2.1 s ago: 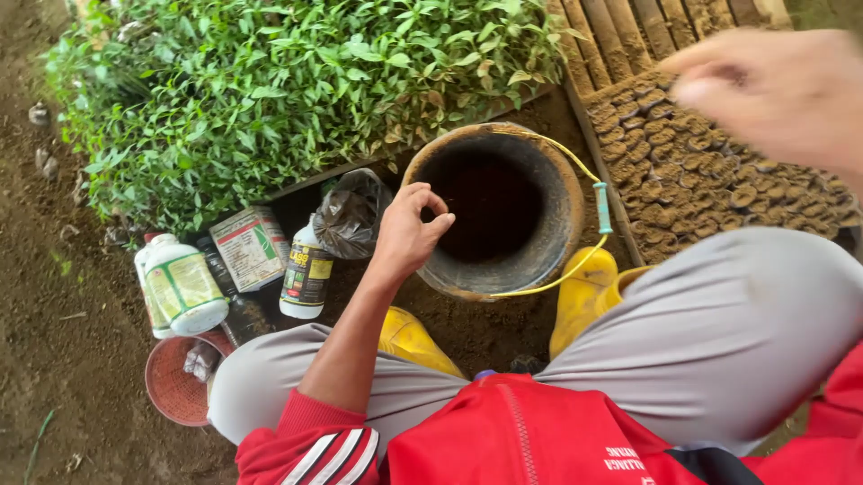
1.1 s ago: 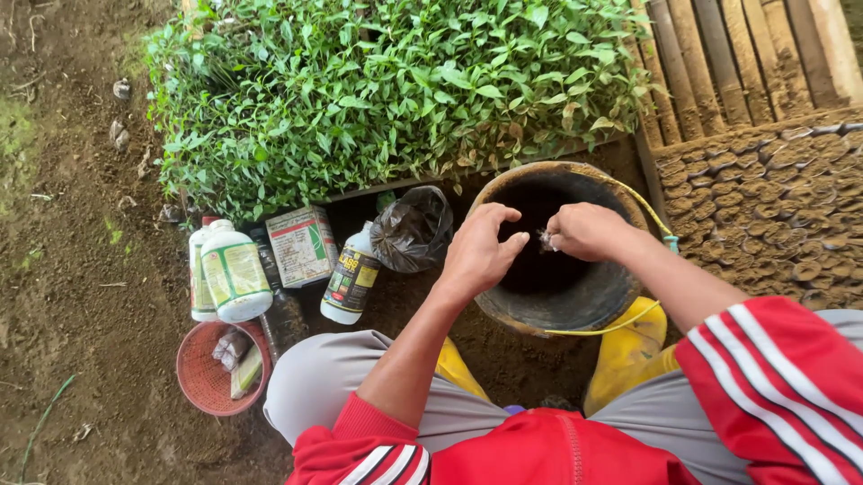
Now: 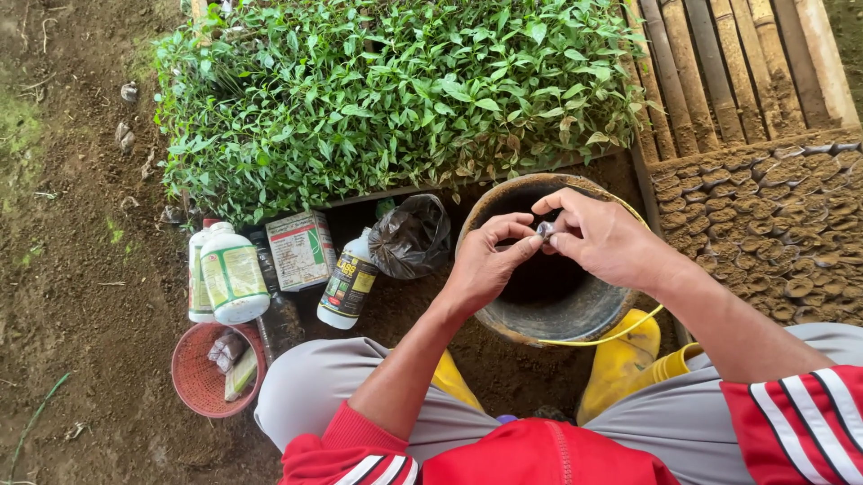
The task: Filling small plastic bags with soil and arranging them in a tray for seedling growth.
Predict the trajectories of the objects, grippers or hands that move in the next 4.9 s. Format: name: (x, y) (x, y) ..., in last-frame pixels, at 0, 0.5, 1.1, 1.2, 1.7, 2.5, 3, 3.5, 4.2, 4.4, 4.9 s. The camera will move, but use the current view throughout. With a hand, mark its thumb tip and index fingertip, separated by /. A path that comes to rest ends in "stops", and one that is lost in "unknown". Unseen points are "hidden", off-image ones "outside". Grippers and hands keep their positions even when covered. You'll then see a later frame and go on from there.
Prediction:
small clear plastic bag: (545, 232) (538, 231) (534, 208) (531, 201) (533, 208) (532, 217) (533, 216) (534, 216) (512, 214) (503, 217) (501, 210)
left hand: (538, 240)/(536, 238) (529, 235)/(526, 233) (523, 219)/(523, 222) (519, 214)/(521, 210) (526, 221)/(510, 188) (533, 229)/(526, 224) (530, 231)/(522, 218) (530, 245)/(534, 213) (509, 244)/(511, 213) (501, 245)/(504, 216) (502, 240)/(504, 210)
right hand: (560, 243)/(540, 216) (551, 231)/(546, 226) (569, 201)/(552, 193) (554, 213)/(541, 210) (543, 222)/(547, 219) (546, 234)/(547, 229) (542, 229)/(551, 228) (544, 222)/(553, 227) (542, 229)/(542, 215) (523, 271)/(522, 261) (519, 283)/(527, 280)

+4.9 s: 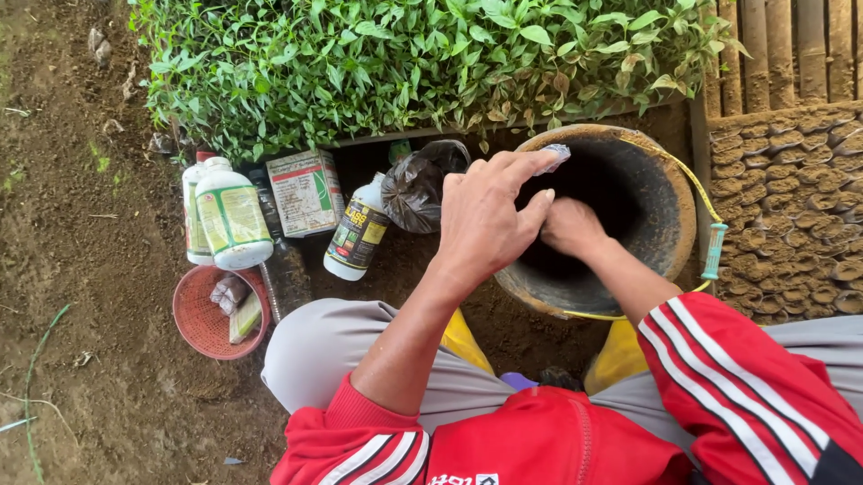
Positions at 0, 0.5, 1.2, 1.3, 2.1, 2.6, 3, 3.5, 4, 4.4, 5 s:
small clear plastic bag: (552, 158) (555, 161) (554, 163) (550, 164) (543, 165) (540, 161) (536, 174) (541, 185) (578, 208) stops
left hand: (549, 196)/(555, 157) (550, 201)/(560, 165) (549, 205)/(553, 170) (545, 204)/(551, 170) (539, 205)/(545, 165) (536, 204)/(543, 164) (526, 212)/(538, 179) (526, 220)/(544, 188) (553, 227)/(582, 213) (555, 230)/(576, 224) (557, 226)/(582, 207)
right hand: (543, 230)/(552, 227) (520, 238)/(527, 239) (567, 186)/(552, 189) (579, 178)/(562, 179) (574, 251)/(582, 252) (537, 251)/(549, 244) (541, 204)/(532, 215) (591, 174)/(565, 193) (668, 118)/(632, 144) (652, 134)/(621, 167) (567, 219)/(546, 194)

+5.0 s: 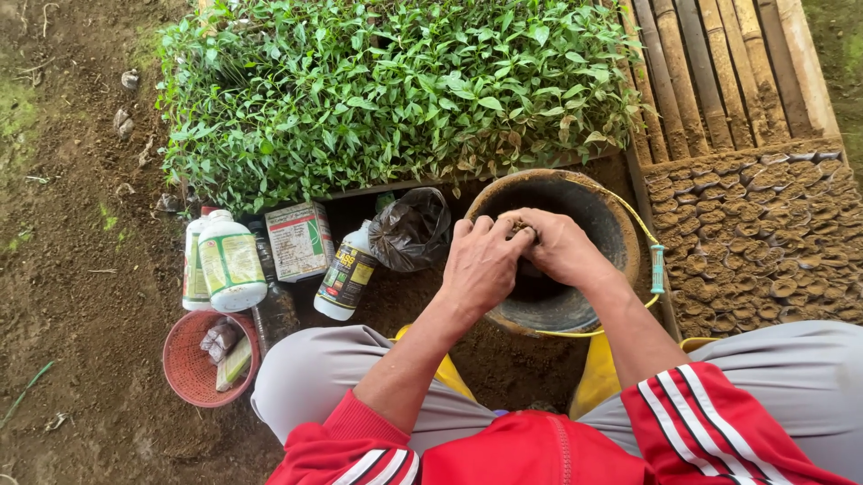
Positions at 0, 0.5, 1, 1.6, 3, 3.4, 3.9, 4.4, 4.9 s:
small clear plastic bag: (522, 233) (528, 220) (512, 229) (508, 217) (510, 237) (520, 238) (528, 246) (524, 246) (521, 239)
left hand: (511, 251)/(529, 234) (515, 255)/(510, 218) (529, 250)/(528, 222) (527, 237)/(523, 211) (526, 252)/(527, 224) (535, 255)/(535, 227) (536, 264)/(540, 234) (540, 268)/(540, 243) (531, 261)/(531, 229)
right hand: (519, 244)/(501, 225) (514, 235)/(513, 218) (523, 240)/(513, 211) (570, 209)/(557, 202) (503, 258)/(494, 263) (572, 189)/(561, 212) (574, 155)/(552, 194) (557, 171)/(549, 220) (564, 218)/(531, 191)

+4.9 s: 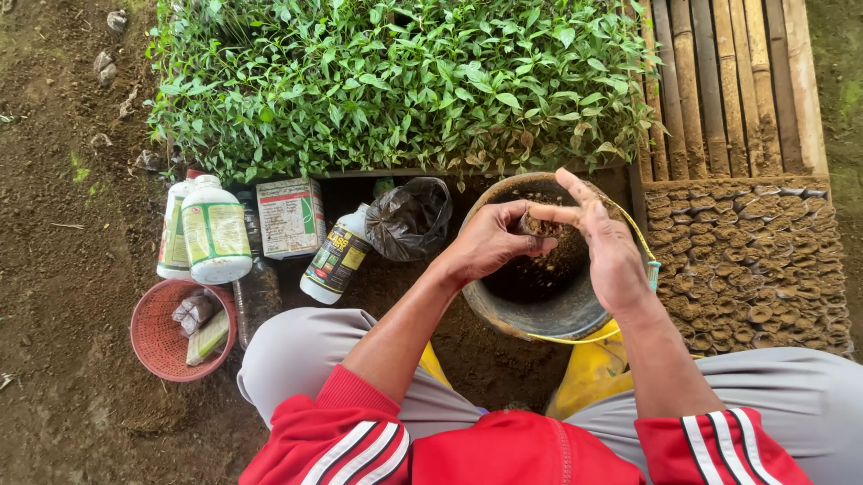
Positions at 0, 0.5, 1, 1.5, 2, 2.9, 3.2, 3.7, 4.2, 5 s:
small clear plastic bag: (541, 225) (540, 230) (545, 232) (539, 243) (531, 245) outside (796, 362) (743, 356) (737, 352) (740, 348)
left hand: (550, 247)/(550, 216) (553, 246)/(556, 216) (557, 253)/(563, 219) (529, 270)/(551, 197) (528, 274)/(552, 199) (495, 241)/(495, 190) (490, 235)/(489, 188) (502, 241)/(498, 198) (506, 244)/(501, 200) (497, 247)/(493, 203)
right hand: (596, 203)/(561, 176) (584, 208)/(533, 187) (607, 207)/(535, 218) (546, 264)/(545, 226) (539, 264)/(550, 244) outside (786, 361)/(791, 378) (741, 361)/(737, 374) (742, 354)/(735, 358) (753, 354)/(734, 356)

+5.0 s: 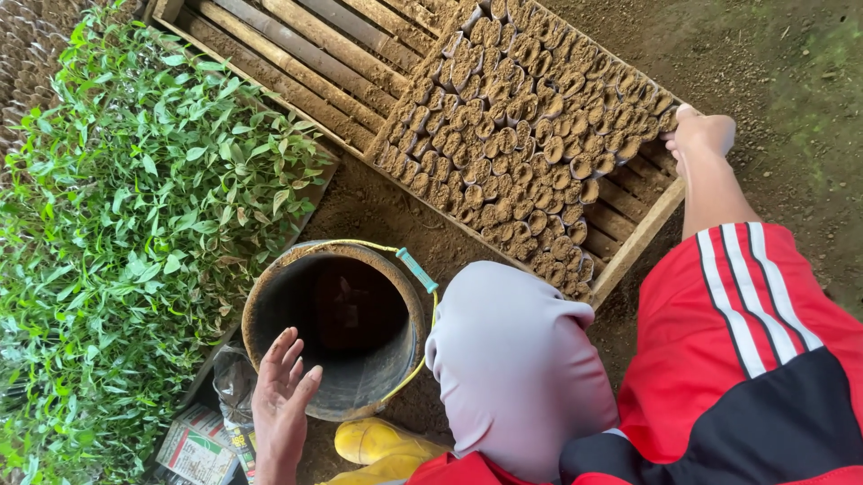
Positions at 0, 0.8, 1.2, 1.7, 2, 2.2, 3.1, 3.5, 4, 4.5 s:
small clear plastic bag: (670, 121) (674, 118) (678, 117) (677, 98) hidden hidden hidden hidden hidden hidden
small clear plastic bag: hidden hidden hidden hidden hidden hidden hidden hidden (315, 291) (286, 322)
left hand: (317, 377)/(290, 336) (325, 375)/(298, 335) (328, 375)/(303, 335) (324, 358)/(308, 332) (309, 353)/(287, 322) (302, 355)/(283, 323) (294, 344)/(273, 313) (293, 345)/(274, 312) (305, 331)/(285, 302) (284, 346)/(271, 337)
right hand: (690, 111)/(675, 129) (682, 123)/(681, 129) (689, 118)/(687, 129) (692, 130)/(694, 144) (627, 41)/(617, 0) (443, 119)/(408, 85) (382, 264)/(392, 253) (406, 261)/(413, 257) (330, 301)/(338, 292) (313, 325)/(319, 311)

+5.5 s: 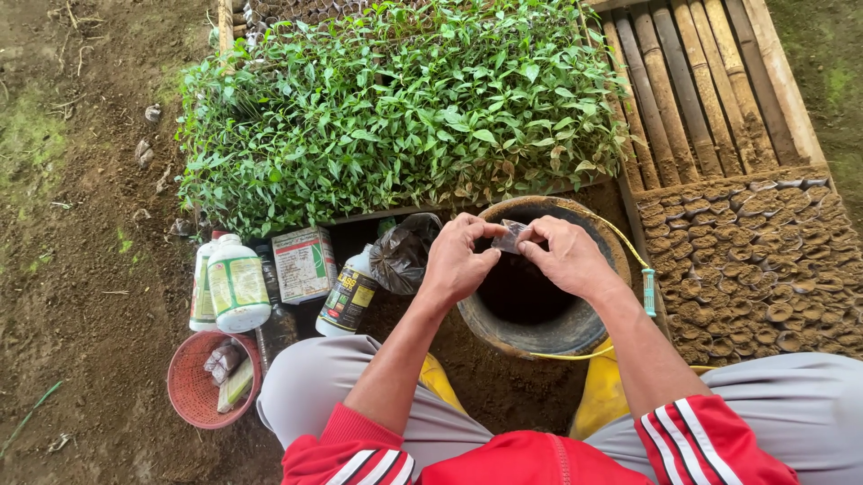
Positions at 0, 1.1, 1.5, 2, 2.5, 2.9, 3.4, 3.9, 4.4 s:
small clear plastic bag: (508, 237) (519, 232) (503, 236) (504, 243) (505, 244) (503, 244) (512, 263) stops
left hand: (497, 255)/(504, 234) (504, 252)/(512, 226) (493, 264)/(500, 234) (495, 275)/(507, 241) (494, 277)/(508, 244) (490, 275)/(507, 246) (496, 285)/(512, 268) (503, 290)/(514, 279) (501, 284)/(515, 270)
right hand: (520, 249)/(522, 247) (534, 231)/(528, 232) (506, 277)/(504, 271) (491, 302)/(495, 300) (491, 300)/(493, 306) (513, 276)/(508, 289) (571, 188)/(548, 204) (535, 201)/(525, 234) (524, 221)/(509, 229)

